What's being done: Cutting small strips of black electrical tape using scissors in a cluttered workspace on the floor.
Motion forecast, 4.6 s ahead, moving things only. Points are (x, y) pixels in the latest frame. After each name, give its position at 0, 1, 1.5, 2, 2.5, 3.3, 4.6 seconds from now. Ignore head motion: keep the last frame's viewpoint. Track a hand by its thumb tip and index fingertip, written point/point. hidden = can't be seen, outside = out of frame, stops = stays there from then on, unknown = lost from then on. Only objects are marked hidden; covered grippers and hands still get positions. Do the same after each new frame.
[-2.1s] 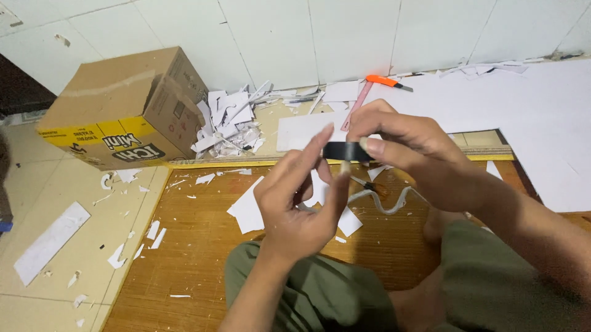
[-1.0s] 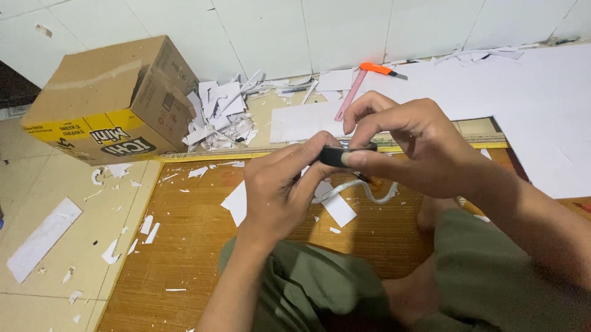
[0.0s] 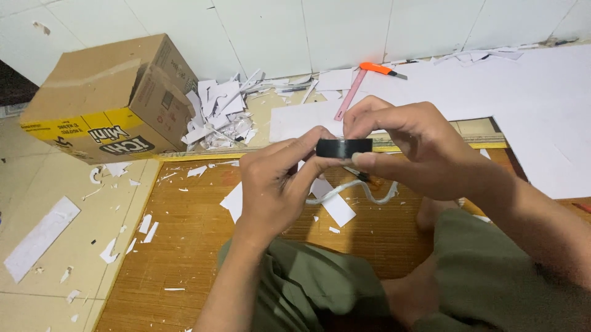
right hand: (360, 172)/(353, 158) (364, 164)/(357, 155) (357, 166)/(356, 161) (364, 167)/(358, 158) (365, 161)/(356, 160) (369, 156)/(357, 157) (370, 157)/(357, 162)

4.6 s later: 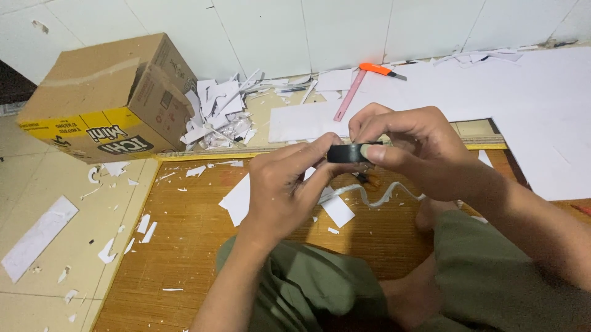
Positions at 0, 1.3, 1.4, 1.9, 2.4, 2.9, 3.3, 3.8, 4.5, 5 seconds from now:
black electrical tape roll: (350, 153) (346, 145) (347, 139) (342, 141) (347, 148) (345, 146) (352, 142) (347, 142) (352, 126) (354, 128)
white electrical cable: (361, 189) (360, 189) (358, 187) (351, 193) (353, 187) (354, 193) (352, 189) (348, 190) (349, 201) (348, 205)
left hand: (338, 165)/(343, 134) (339, 160)/(327, 117) (337, 160)/(311, 114) (346, 155)/(333, 120) (326, 146)/(327, 128) (344, 159)/(331, 127) (332, 142)/(334, 126) (345, 156)/(326, 127) (324, 160)/(332, 134) (330, 159)/(333, 135)
right hand: (373, 157)/(360, 163) (372, 151)/(348, 153) (375, 146)/(348, 148) (372, 149)/(349, 155) (370, 152)/(347, 159) (371, 149)/(350, 156) (374, 146)/(353, 155) (369, 149)/(350, 157) (362, 149)/(349, 139) (359, 152)/(351, 138)

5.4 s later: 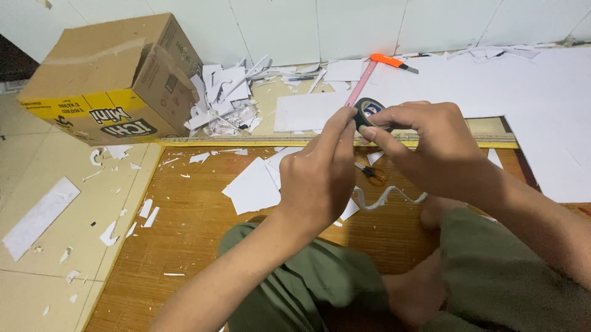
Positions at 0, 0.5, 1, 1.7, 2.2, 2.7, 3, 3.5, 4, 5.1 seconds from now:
black electrical tape roll: (371, 115) (367, 111) (358, 128) (349, 134) (354, 137) (369, 155) (370, 155) (369, 161) (365, 172) (357, 168)
white electrical cable: (360, 195) (360, 191) (357, 191) (348, 209) (343, 206) (325, 205) (331, 205) (348, 201) (352, 196) (361, 196)
left hand: (344, 135)/(345, 117) (342, 124)/(343, 113) (353, 138)/(350, 107) (353, 142)/(339, 117) (333, 136)/(343, 123) (345, 157)/(351, 144) (354, 167)/(360, 146) (350, 176)/(357, 158) (351, 166)/(354, 160) (349, 176)/(342, 146)
right hand: (369, 138)/(365, 124) (379, 132)/(364, 122) (376, 152)/(356, 145) (370, 161)/(352, 153) (369, 169)/(355, 154) (386, 138)/(371, 169) (381, 133)/(377, 174) (375, 141)/(385, 175) (367, 149)/(387, 181) (367, 144)/(376, 179)

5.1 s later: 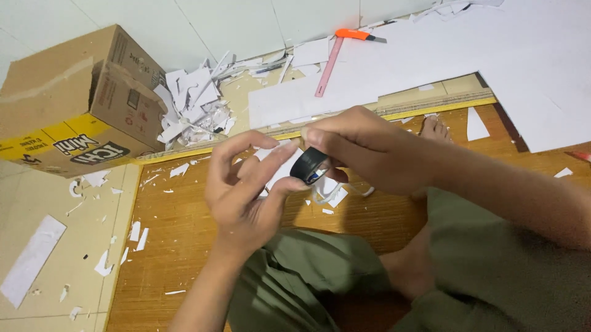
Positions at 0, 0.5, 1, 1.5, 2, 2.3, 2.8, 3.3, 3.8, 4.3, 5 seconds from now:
black electrical tape roll: (310, 166) (311, 177) (307, 167) (313, 160) (310, 167) (308, 161) (308, 154) (309, 162) (300, 160) (300, 161) (313, 131)
white electrical cable: (320, 196) (304, 198) (309, 198) (309, 197) (305, 196) (308, 197) (308, 194) (305, 201) (306, 192) (312, 196) (292, 233)
left hand: (306, 175)/(291, 144) (295, 175)/(293, 167) (286, 164)/(290, 159) (304, 172)/(301, 148) (297, 165)/(296, 160) (293, 160)/(294, 159) (267, 155)/(260, 136) (296, 162)/(295, 153) (277, 148)/(282, 151) (268, 152)/(281, 162) (210, 146)/(240, 95)
right hand: (315, 139)/(333, 175) (312, 150)/(338, 186) (311, 144)/(334, 173) (319, 133)/(336, 170) (313, 141)/(332, 173) (313, 137)/(329, 169) (311, 122)/(326, 163) (311, 131)/(324, 167) (302, 132)/(318, 168) (305, 127)/(315, 166) (304, 164)/(306, 146)

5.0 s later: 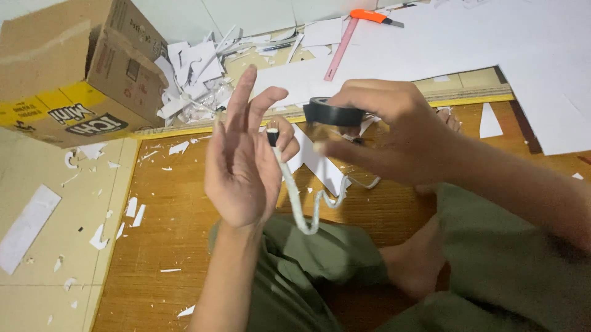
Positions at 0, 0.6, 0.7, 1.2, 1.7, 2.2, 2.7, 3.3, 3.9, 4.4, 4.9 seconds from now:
black electrical tape roll: (334, 113) (321, 148) (324, 145) (338, 116) (325, 147) (328, 152) (325, 146) (324, 140) (319, 143) (325, 139) (325, 136)
white electrical cable: (303, 221) (321, 193) (320, 193) (311, 213) (331, 220) (332, 219) (333, 218) (333, 213) (322, 201) (313, 204) (313, 204)
left hand: (221, 123)/(255, 69) (216, 122)/(251, 68) (263, 122)/(271, 87) (247, 145)/(256, 158) (249, 143)/(304, 119) (265, 143)/(323, 122) (270, 140)/(326, 114) (271, 137)/(325, 114) (278, 139)/(312, 117) (285, 143)/(295, 122) (287, 143)/(296, 132)
right hand: (322, 150)/(325, 130) (314, 179)/(317, 169) (309, 173)/(318, 165) (336, 144)/(334, 128) (311, 182)/(325, 152) (311, 184)/(327, 160) (308, 178)/(323, 157) (306, 175)/(325, 154) (305, 173)/(320, 157) (310, 168)/(324, 152) (312, 167)/(327, 152)

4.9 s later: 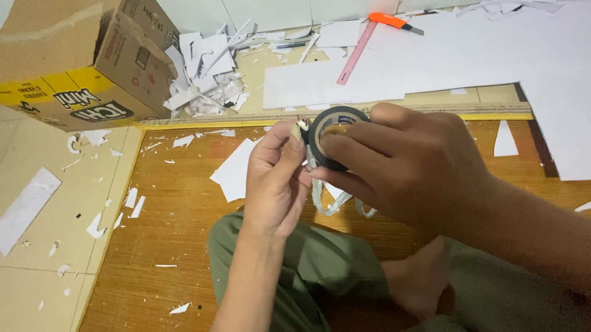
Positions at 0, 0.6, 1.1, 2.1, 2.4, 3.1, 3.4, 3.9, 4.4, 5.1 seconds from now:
black electrical tape roll: (338, 136) (343, 135) (343, 135) (339, 132) (337, 139) (348, 130) (332, 123) (342, 129) (335, 117) (339, 115)
white electrical cable: (319, 207) (314, 208) (308, 194) (311, 202) (314, 201) (313, 206) (338, 203) (343, 201) (350, 198) (340, 197)
left hand: (298, 141)/(307, 130) (306, 141)/(307, 125) (307, 140)/(302, 117) (306, 130)/(310, 123) (311, 129)/(314, 122) (315, 144)/(332, 138) (325, 141)/(337, 127) (340, 173)/(342, 191) (339, 170)/(331, 188) (308, 137)/(295, 106)
right hand: (321, 168)/(339, 153) (326, 156)/(346, 145) (329, 162)/(343, 147) (335, 161)/(339, 139) (331, 165)/(336, 151) (339, 145)/(357, 123) (342, 158)/(326, 133) (366, 127)/(342, 125) (359, 110)/(338, 107) (337, 148)/(333, 116)

